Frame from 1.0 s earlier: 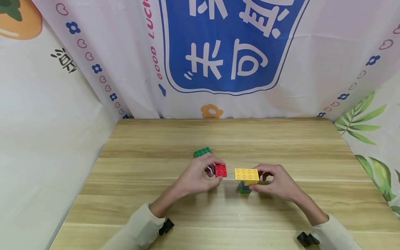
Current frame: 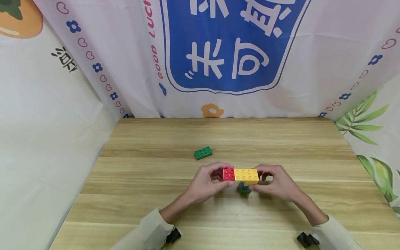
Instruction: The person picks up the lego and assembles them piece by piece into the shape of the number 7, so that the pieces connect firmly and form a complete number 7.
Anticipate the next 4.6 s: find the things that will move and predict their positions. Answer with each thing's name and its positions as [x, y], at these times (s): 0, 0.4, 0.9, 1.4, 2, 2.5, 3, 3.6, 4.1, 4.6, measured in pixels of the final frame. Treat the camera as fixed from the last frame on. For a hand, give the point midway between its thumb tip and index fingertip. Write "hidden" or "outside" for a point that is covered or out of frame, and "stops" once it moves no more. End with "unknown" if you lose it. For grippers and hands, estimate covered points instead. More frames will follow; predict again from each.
red square lego brick: [229, 174] [228, 175] [227, 176] [224, 177] [220, 178] stops
yellow-topped lego stack: [246, 178] [246, 179] [244, 180] [242, 181] [239, 182] stops
left hand: [227, 176] [228, 177] [228, 176] [227, 178] [223, 179] stops
right hand: [243, 182] [242, 182] [240, 182] [238, 183] [236, 186] [238, 180] [233, 162] [222, 154] [210, 151] [203, 150]

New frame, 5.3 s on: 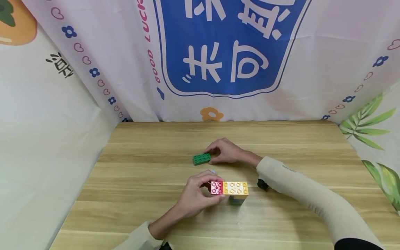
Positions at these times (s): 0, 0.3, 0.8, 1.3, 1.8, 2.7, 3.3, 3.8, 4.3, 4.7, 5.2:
long green lego brick: [202, 159] [207, 159] [216, 153] [225, 156] [229, 167] [234, 182] [227, 186] [224, 187] stops
right hand: [201, 158] [206, 158] [216, 154] [225, 156] [231, 166] [234, 181] [228, 185] [225, 185] stops

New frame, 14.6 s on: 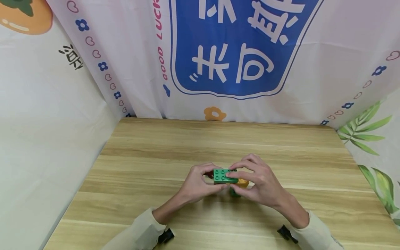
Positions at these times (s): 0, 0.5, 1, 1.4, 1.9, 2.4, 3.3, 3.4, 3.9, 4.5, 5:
yellow-topped lego stack: [240, 185] [239, 185] [239, 187] [238, 187] [237, 188] [236, 190] stops
long green lego brick: [226, 176] [224, 178] [224, 179] [223, 179] [222, 180] [220, 183] stops
left hand: [221, 180] [219, 181] [219, 182] [219, 182] [218, 183] [215, 186] stops
right hand: [222, 181] [226, 178] [226, 162] [220, 162] [218, 162] [215, 163] [208, 168] stops

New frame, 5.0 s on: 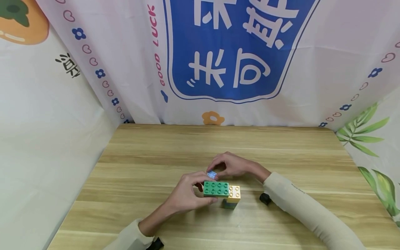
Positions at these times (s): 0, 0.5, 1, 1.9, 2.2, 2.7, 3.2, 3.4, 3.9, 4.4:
light blue square lego brick: [212, 175] [213, 174] [219, 165] [234, 157] [237, 160] [238, 169] [238, 176] [237, 181] [235, 184] [234, 187]
right hand: [205, 176] [206, 175] [214, 167] [228, 158] [231, 161] [232, 172] [232, 180] [231, 183] [229, 187] [228, 189]

